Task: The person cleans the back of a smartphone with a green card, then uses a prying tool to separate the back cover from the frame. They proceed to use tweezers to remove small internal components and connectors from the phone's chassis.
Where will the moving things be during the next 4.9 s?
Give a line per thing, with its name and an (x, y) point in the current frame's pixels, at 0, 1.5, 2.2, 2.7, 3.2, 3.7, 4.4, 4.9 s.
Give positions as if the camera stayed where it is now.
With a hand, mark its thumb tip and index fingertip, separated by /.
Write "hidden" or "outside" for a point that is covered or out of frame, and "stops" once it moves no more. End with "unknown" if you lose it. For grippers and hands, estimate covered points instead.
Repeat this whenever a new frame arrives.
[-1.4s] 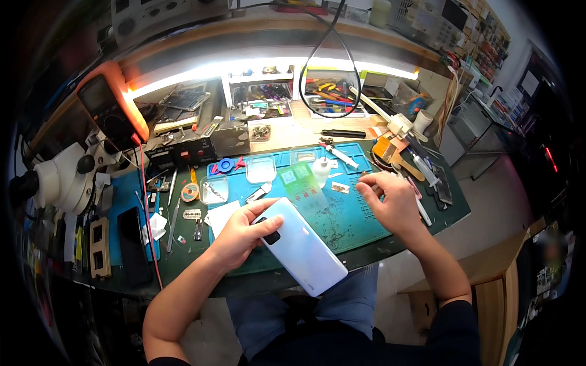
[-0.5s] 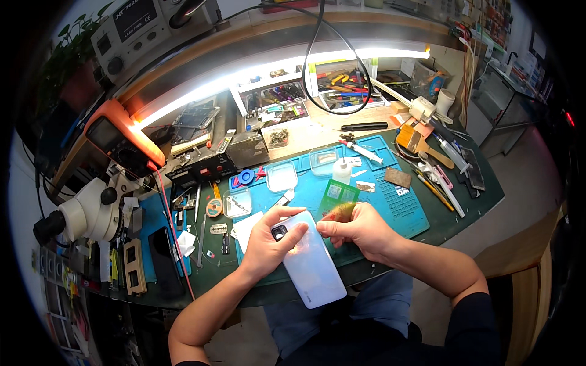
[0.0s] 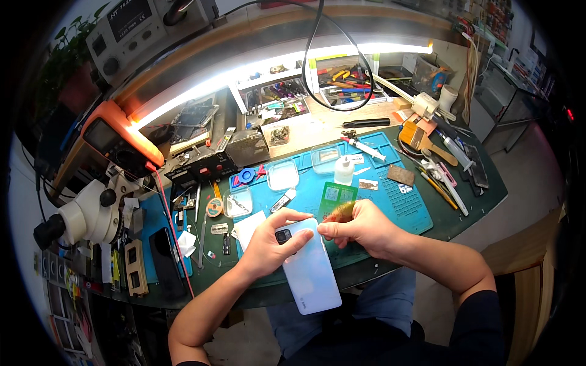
smartphone body: (308, 266) (300, 253) (305, 240) (306, 240) (304, 239) (289, 233) (289, 228) (283, 235)
light blue phone back cover: (308, 266) (300, 253) (305, 240) (306, 240) (304, 239) (289, 233) (295, 224) (296, 231)
green plastic card: (337, 202) (288, 183) (289, 173) (291, 172) (293, 171) (278, 165) (325, 185) (321, 183)
small white squeeze bottle: (343, 171) (343, 171) (329, 168) (333, 168) (346, 162) (379, 146) (352, 161) (352, 161)
left hand: (310, 234)/(308, 219) (293, 213)/(297, 213) (297, 210)/(305, 198) (297, 209)/(304, 198) (294, 211)/(301, 202) (271, 200)/(282, 198) (310, 235)/(280, 183) (308, 244)/(293, 192)
right hand: (319, 228)/(323, 230) (353, 186)/(365, 159) (352, 171)/(320, 160) (355, 174)/(325, 160) (357, 171)/(338, 152) (374, 157)/(378, 137) (326, 212)/(326, 208) (313, 207)/(316, 205)

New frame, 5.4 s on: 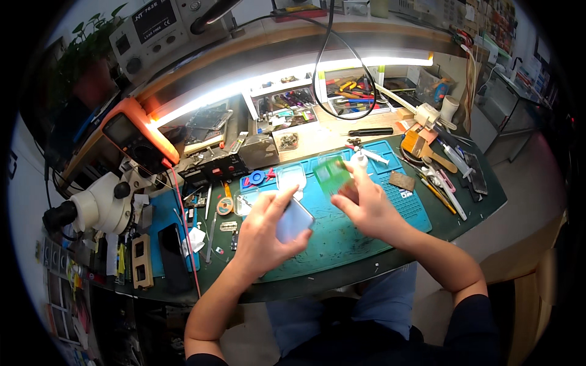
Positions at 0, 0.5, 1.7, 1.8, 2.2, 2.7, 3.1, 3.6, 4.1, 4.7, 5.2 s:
smartphone body: (288, 224) (282, 196) (291, 195) (292, 192) (296, 195) (297, 194) (298, 193) (303, 193) (305, 192) (329, 217) (293, 200)
light blue phone back cover: (291, 222) (280, 197) (286, 211) (289, 209) (288, 212) (285, 212) (282, 208) (284, 210) (282, 210) (329, 217) (292, 202)
green plastic card: (333, 177) (312, 201) hidden hidden hidden hidden hidden hidden hidden hidden hidden
left hand: (306, 234)/(294, 186) (257, 154)/(259, 144) (268, 189)/(263, 161) (277, 190)/(268, 163) (277, 197)/(270, 163) (278, 185)/(271, 164) (281, 186)/(275, 158) (274, 193)/(272, 155) (278, 195)/(274, 157) (310, 250)/(309, 161) (315, 208)/(265, 149)
right hand: (334, 198)/(338, 176) (288, 213)/(283, 179) (301, 208)/(291, 184) (301, 207)/(292, 183) (304, 204)/(292, 185) (306, 201)/(293, 185) (305, 206)/(294, 181) (314, 201)/(306, 180) (317, 196)/(306, 178) (328, 197)/(319, 209) (336, 210)/(349, 191)

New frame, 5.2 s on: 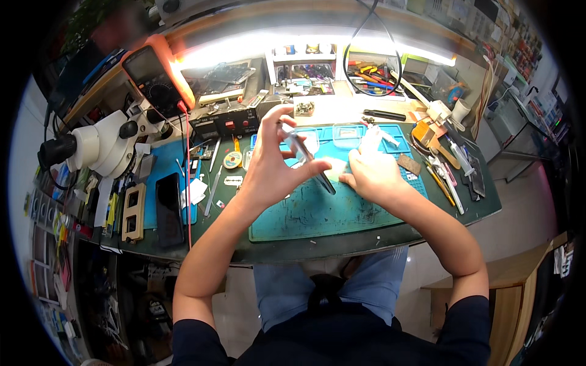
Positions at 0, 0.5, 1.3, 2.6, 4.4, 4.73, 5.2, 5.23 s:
smartphone body: (309, 159) (330, 163) (336, 171) (297, 159) (331, 206) stops
light blue phone back cover: (307, 160) (328, 161) (336, 171) (297, 159) (331, 208) stops
green plastic card: hidden (353, 147) (389, 148) (382, 172) (405, 195) (410, 193) (406, 195) (406, 195)
left hand: (329, 170)/(288, 106) (352, 164)/(322, 115) (354, 153)/(344, 131) (258, 145)/(264, 145) (310, 215)/(312, 188) (312, 214)/(315, 189) stops
right hand: (343, 180)/(357, 165) (353, 174)/(360, 168) (375, 171)/(373, 166) (357, 175)/(355, 172) (380, 207)/(381, 199) stops

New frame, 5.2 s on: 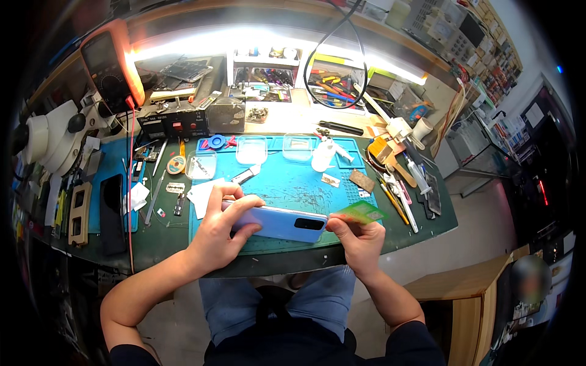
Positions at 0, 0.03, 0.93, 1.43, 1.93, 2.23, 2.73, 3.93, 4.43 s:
green plastic card: (357, 214) (357, 214) (305, 203) (294, 202) (286, 204) (277, 201) (291, 194) (334, 201) (326, 194)
left hand: (255, 227)/(260, 205) (255, 227)/(261, 205) (259, 228)/(264, 205) (260, 229)/(262, 204) (261, 229)/(261, 203) (258, 228)/(256, 202) (260, 225)/(263, 200) (266, 223)/(270, 196) (265, 223)/(271, 196)
right hand: (330, 222)/(330, 216) (330, 222)/(330, 217) (318, 224)/(329, 215) (314, 222)/(324, 213) (307, 224)/(321, 212) (300, 225)/(311, 211) (313, 215)/(318, 207) (312, 220)/(318, 216) (309, 218)/(312, 216)

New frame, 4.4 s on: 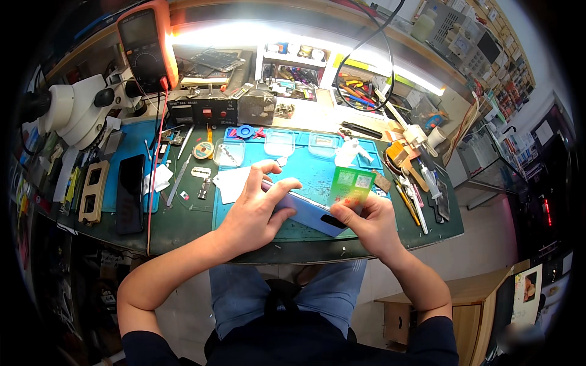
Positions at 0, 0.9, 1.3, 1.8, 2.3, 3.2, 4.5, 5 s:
smartphone body: (304, 208) (307, 211) (301, 203) (307, 150) (299, 160) (299, 160) (308, 153) (316, 146)
light blue phone back cover: (304, 210) (306, 212) (299, 202) (296, 150) (292, 163) (270, 175) (262, 173) (262, 164)
green plastic card: (350, 188) (345, 187) (364, 191) stops
left hand: (289, 213)/(298, 187) (288, 214)/(303, 178) (291, 224)/(305, 173) (304, 144)/(306, 123) (283, 163)/(280, 112) (263, 142)/(259, 120) (265, 142)/(267, 129) (262, 135)/(268, 122)
right hand: (333, 210)/(335, 209) (335, 209)/(335, 202) (368, 204)/(389, 175) (289, 175)/(309, 116) (287, 188)/(292, 136) (304, 178)/(286, 142) (312, 156)/(299, 143) (319, 155)/(310, 131)

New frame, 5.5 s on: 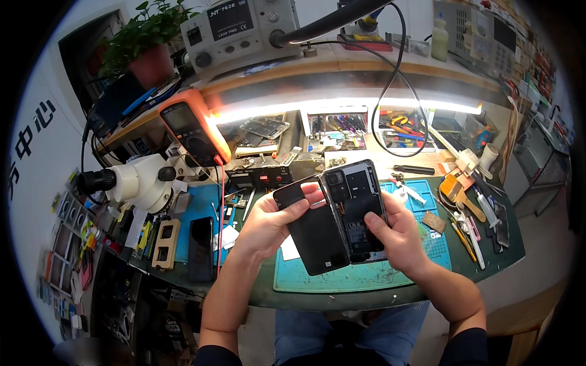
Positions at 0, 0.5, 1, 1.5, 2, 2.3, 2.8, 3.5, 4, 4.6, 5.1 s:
smartphone body: (359, 211) (392, 186) (344, 271) (344, 271) (344, 271) (344, 271) (344, 271) (345, 270) (357, 261) (369, 256) (369, 256)
light blue phone back cover: (313, 227) (266, 202) (295, 224) (367, 231) (436, 278) (443, 177) (416, 166) stops
small white squeeze bottle: (400, 196) (400, 196) (400, 196) (400, 196) (400, 196) (400, 196) (400, 196) (376, 153) hidden hidden hidden
thin metal hand tool: hidden hidden hidden hidden hidden hidden hidden hidden hidden (464, 233) (485, 160)
left hand: (304, 201)/(312, 186) (250, 177)/(249, 162) (285, 193)/(282, 183) (344, 222)/(338, 211) (320, 244)/(322, 252) (320, 332)/(317, 333) (266, 333)/(268, 324) (334, 296)/(350, 248) (357, 284)/(358, 236) (327, 278)/(332, 232) (323, 244)/(322, 219)
right hand: (368, 214)/(359, 191) (398, 190)/(391, 167) (345, 248)/(338, 234) (388, 244)/(390, 240) (454, 279)/(453, 281) (454, 179)/(452, 179) (414, 203)/(408, 168) (367, 167)/(373, 143) (426, 199)/(429, 195) (465, 235)/(472, 233) (486, 177)/(482, 166)

